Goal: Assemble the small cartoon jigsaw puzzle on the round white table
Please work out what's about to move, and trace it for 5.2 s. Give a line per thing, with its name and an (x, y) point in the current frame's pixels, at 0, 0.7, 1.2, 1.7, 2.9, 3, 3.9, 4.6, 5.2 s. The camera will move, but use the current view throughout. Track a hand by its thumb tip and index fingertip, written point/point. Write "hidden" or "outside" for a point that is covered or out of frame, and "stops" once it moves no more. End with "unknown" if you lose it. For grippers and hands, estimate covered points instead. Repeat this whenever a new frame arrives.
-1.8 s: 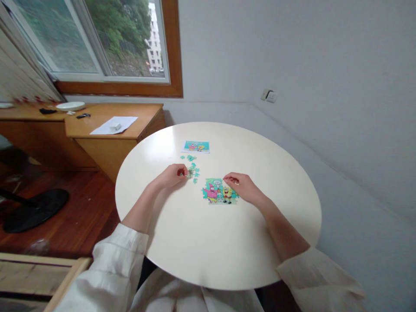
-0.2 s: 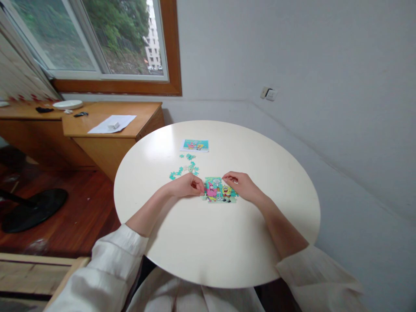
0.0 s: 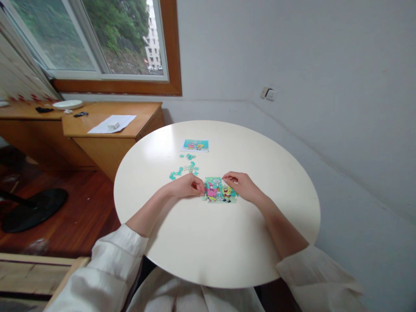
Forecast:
left hand: (204, 196)/(202, 196) (204, 197)/(202, 198) (202, 197)/(203, 198) (203, 197)/(202, 198) (206, 197)/(197, 194) (206, 193)/(196, 192) (197, 166)/(191, 170) (176, 158)/(171, 162) (165, 155)/(158, 159)

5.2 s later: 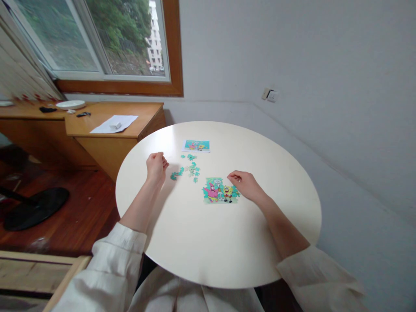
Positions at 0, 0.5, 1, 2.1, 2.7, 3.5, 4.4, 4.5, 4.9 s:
small turquoise jigsaw piece: (191, 159) (191, 159) (191, 159) (191, 159) (191, 157) (214, 163) (229, 170) (231, 170) (235, 174)
left hand: (166, 154)/(159, 158) (169, 154)/(161, 157) (166, 154)/(159, 157) (180, 153)/(175, 156) (190, 159)/(193, 157) (209, 165)/(211, 164) (202, 170)/(202, 172) stops
right hand: (230, 178)/(227, 180) (230, 178)/(227, 180) (230, 178)/(227, 180) (229, 178)/(227, 180) (232, 174)/(228, 175) (219, 163)/(214, 161) (228, 166)/(226, 167) (229, 166)/(227, 167) (233, 170)/(231, 169)

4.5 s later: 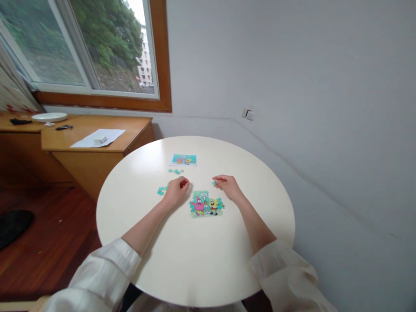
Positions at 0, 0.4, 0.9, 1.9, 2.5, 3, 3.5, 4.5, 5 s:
small turquoise jigsaw piece: (214, 184) (218, 187) (215, 193) stops
left hand: (189, 184)/(189, 186) (189, 184)/(189, 186) (197, 195)/(191, 194) (199, 198)/(191, 196) (198, 198)/(191, 196) (198, 197)/(191, 196) (198, 197)/(191, 197) (168, 169)/(168, 175) (170, 173)/(171, 175)
right hand: (214, 180)/(212, 180) (217, 184)/(215, 182) (214, 194)/(213, 194) (212, 194)/(212, 195) (212, 193)/(212, 194) (212, 194)/(211, 194) (214, 196)/(212, 188) (212, 187)/(212, 190) (212, 188)/(212, 190)

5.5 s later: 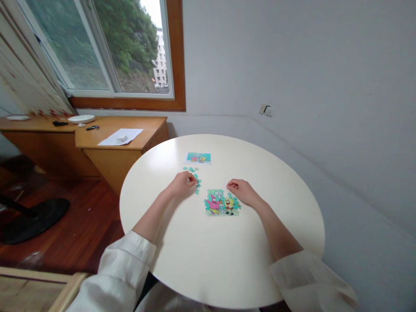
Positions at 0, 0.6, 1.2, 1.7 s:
small teal jigsaw piece: (191, 170) (189, 173) (183, 175) (183, 174)
left hand: (194, 182)/(195, 183) (190, 177)/(193, 174) (178, 178)/(182, 176) (179, 184)/(177, 180)

